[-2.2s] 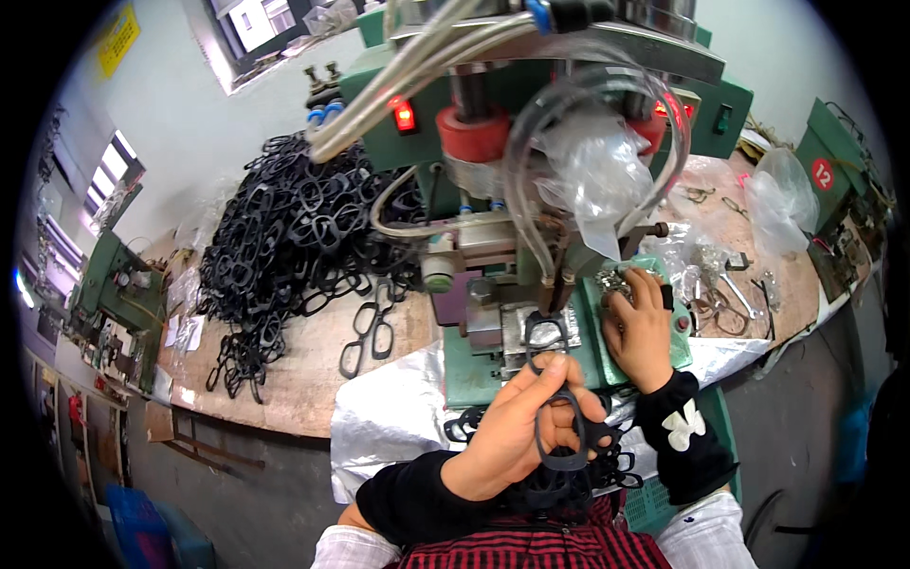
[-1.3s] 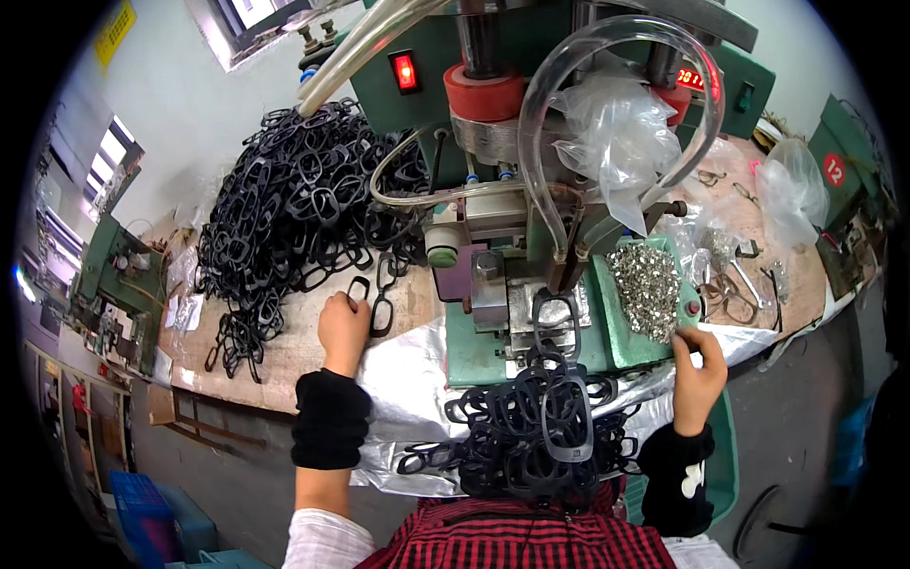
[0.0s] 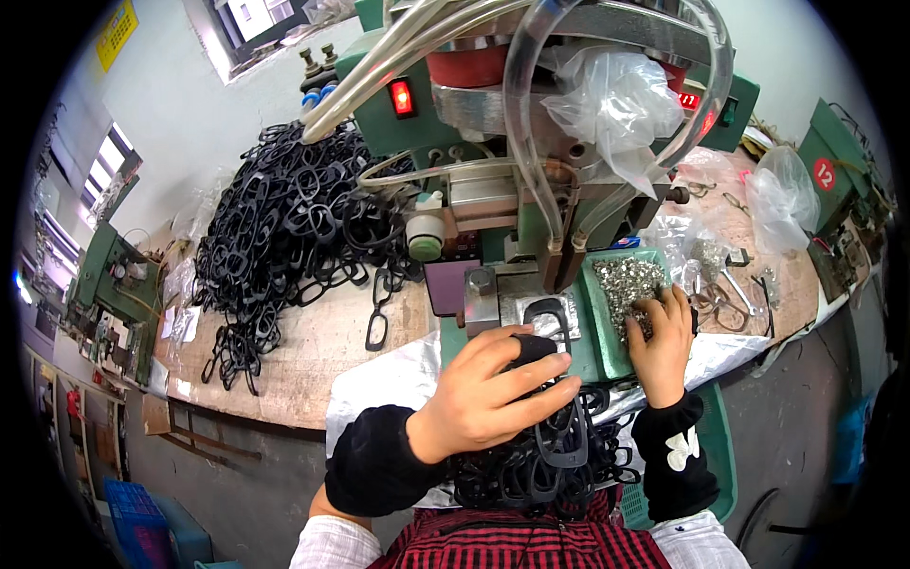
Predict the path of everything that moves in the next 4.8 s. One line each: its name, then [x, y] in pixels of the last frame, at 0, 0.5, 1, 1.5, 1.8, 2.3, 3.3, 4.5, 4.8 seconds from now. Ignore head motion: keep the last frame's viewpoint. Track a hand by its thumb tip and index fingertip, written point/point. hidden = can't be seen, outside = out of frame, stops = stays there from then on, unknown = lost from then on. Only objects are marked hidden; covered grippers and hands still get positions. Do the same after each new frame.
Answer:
black eyeglass frame: [380, 309] [380, 309] [380, 309] [344, 287] [373, 299] [397, 272] [557, 376] stops
black eyeglass frame: hidden hidden hidden hidden hidden hidden [329, 282] [367, 322] [448, 298]
left hand: [545, 394]/[572, 383] [545, 400]/[570, 380] [313, 292]/[296, 267] [357, 298]/[352, 295] [366, 291]/[370, 289] [405, 295]/[412, 270] [367, 366]/[362, 351] [287, 327]/[339, 326] [475, 381]/[440, 353]
right hand: [638, 321]/[644, 305] [616, 299]/[618, 289] [647, 302]/[647, 294] [667, 348]/[669, 336] [578, 300]/[601, 253] [558, 323]/[581, 257] [659, 310]/[660, 300] [566, 297]/[591, 256] [559, 323]/[576, 262]

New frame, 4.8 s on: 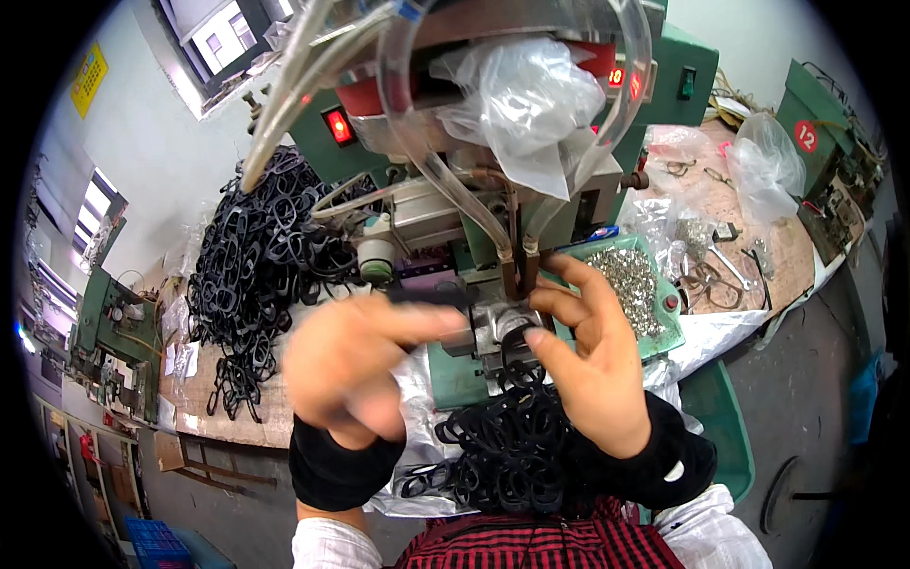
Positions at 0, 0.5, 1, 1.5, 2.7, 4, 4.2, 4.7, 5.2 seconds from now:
black eyeglass frame: [405, 316] [530, 378] [541, 382] [541, 382] hidden hidden hidden hidden hidden
black eyeglass frame: hidden [320, 287] [320, 287] [355, 280] [522, 397] [532, 384] [532, 384] [532, 384] hidden
black eyeglass frame: hidden hidden hidden hidden hidden [321, 298] [321, 298] [320, 329] [526, 378]
left hand: [428, 400]/[401, 372] [567, 440]/[531, 411] [388, 402]/[365, 390] [384, 265]/[369, 268] [491, 418]/[504, 414] [567, 519]/[574, 491] [392, 361]/[388, 356] [295, 318]/[312, 328] [572, 467]/[533, 441]
right hand: [532, 326]/[544, 260] [626, 298]/[633, 289] [633, 301]/[635, 292] [631, 304]/[632, 293] [570, 320]/[571, 272] [653, 301]/[652, 292] [655, 334]/[655, 323] [535, 301]/[555, 252] [595, 315]/[597, 290]

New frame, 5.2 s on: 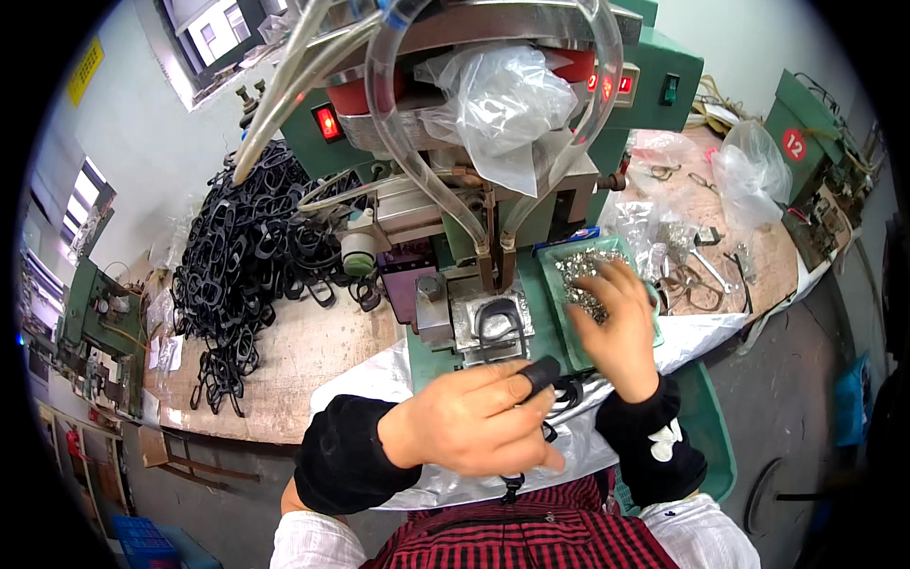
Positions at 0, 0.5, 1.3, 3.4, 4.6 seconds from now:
black eyeglass frame: [506, 373] [505, 377] [480, 402] hidden hidden
black eyeglass frame: [363, 287] [363, 287] [311, 314] [505, 396] [512, 383]
left hand: [550, 459]/[511, 431] [552, 449]/[509, 421] [324, 302]/[318, 292] [516, 375]/[530, 392] [519, 356]/[531, 373]
right hand: [575, 313]/[577, 289] [609, 291]/[616, 286] [607, 454]/[607, 455] [610, 328]/[619, 313] [609, 299]/[616, 291]

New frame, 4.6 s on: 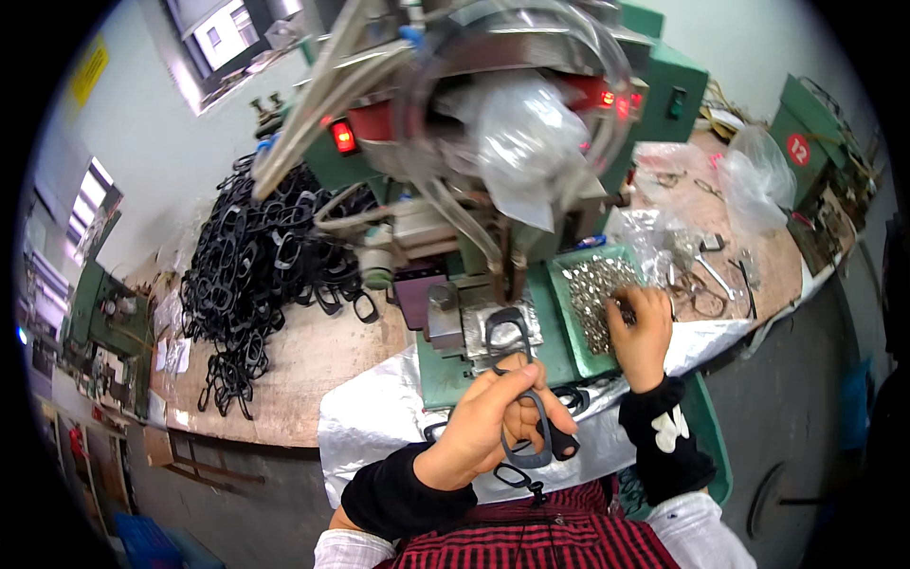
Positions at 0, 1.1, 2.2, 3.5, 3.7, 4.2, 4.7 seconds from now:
black eyeglass frame: [519, 387] [468, 394] hidden hidden hidden hidden hidden
black eyeglass frame: [360, 296] [356, 320] [488, 362] [517, 381] [517, 381] [517, 381] hidden
black eyeglass frame: hidden hidden [361, 300] [335, 315] [349, 323] [338, 310] [335, 291]
left hand: [527, 362]/[538, 378] [362, 331]/[352, 325] [482, 417]/[456, 426] [331, 314]/[338, 306] [352, 322]/[352, 318] [332, 306]/[336, 299] [319, 311]/[332, 295]
right hand: [614, 303]/[621, 296] [674, 336]/[676, 324] [521, 322]/[544, 260] [600, 292]/[602, 283] [626, 317]/[629, 306] [528, 299]/[542, 269] [515, 316]/[537, 264]

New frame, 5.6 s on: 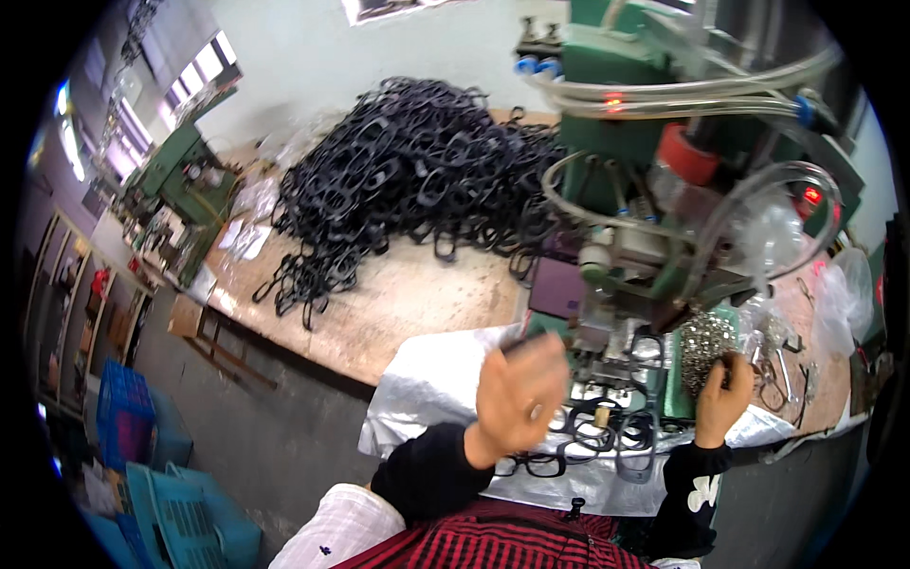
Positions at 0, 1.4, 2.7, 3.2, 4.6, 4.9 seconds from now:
black eyeglass frame: hidden [424, 223] [631, 405] [645, 403] [636, 403] [636, 403]
black eyeglass frame: hidden [454, 276] [454, 276] [454, 276] [464, 278] [500, 284]
left hand: [562, 383]/[565, 362] [457, 213]/[462, 228] [656, 386]/[656, 409] [663, 380]/[661, 410] [464, 267]/[468, 260] [532, 295]/[548, 273]
right hand: [722, 365]/[728, 357] [668, 330]/[693, 301] [704, 397]/[719, 389] [720, 356]/[724, 350] [676, 329]/[703, 306] [665, 327]/[696, 294]

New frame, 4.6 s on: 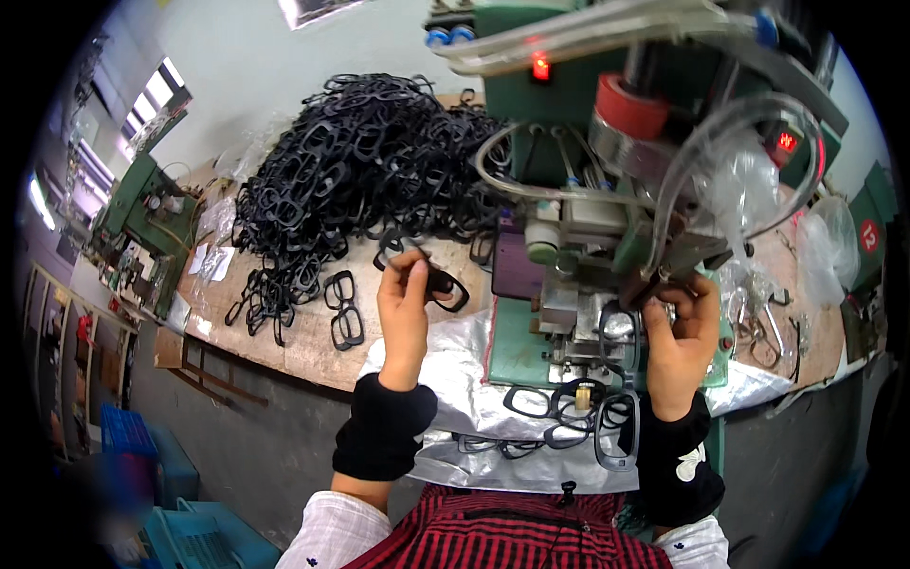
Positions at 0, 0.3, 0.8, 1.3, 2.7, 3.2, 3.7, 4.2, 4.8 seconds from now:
black eyeglass frame: [422, 275] [434, 286] [610, 398] [621, 386] [613, 385] hidden hidden hidden hidden
black eyeglass frame: [344, 307] [344, 307] [344, 307] [344, 307] [376, 260] [471, 211] [601, 385] [618, 383] [607, 385]
left hand: [419, 264]/[423, 255] [466, 295]/[481, 269] [606, 405]/[630, 397] [602, 400]/[641, 389] [393, 263]/[390, 260] [540, 261]/[542, 223] [597, 402]/[632, 389] [595, 422]/[620, 405] [351, 304]/[365, 286]
right hand: [650, 302]/[678, 274] [637, 302]/[668, 262] [681, 330]/[690, 298] [718, 321]/[720, 315] [659, 305]/[665, 289] [644, 313]/[666, 265] [696, 322]/[703, 314] [695, 308]/[699, 295] [695, 330]/[700, 320]

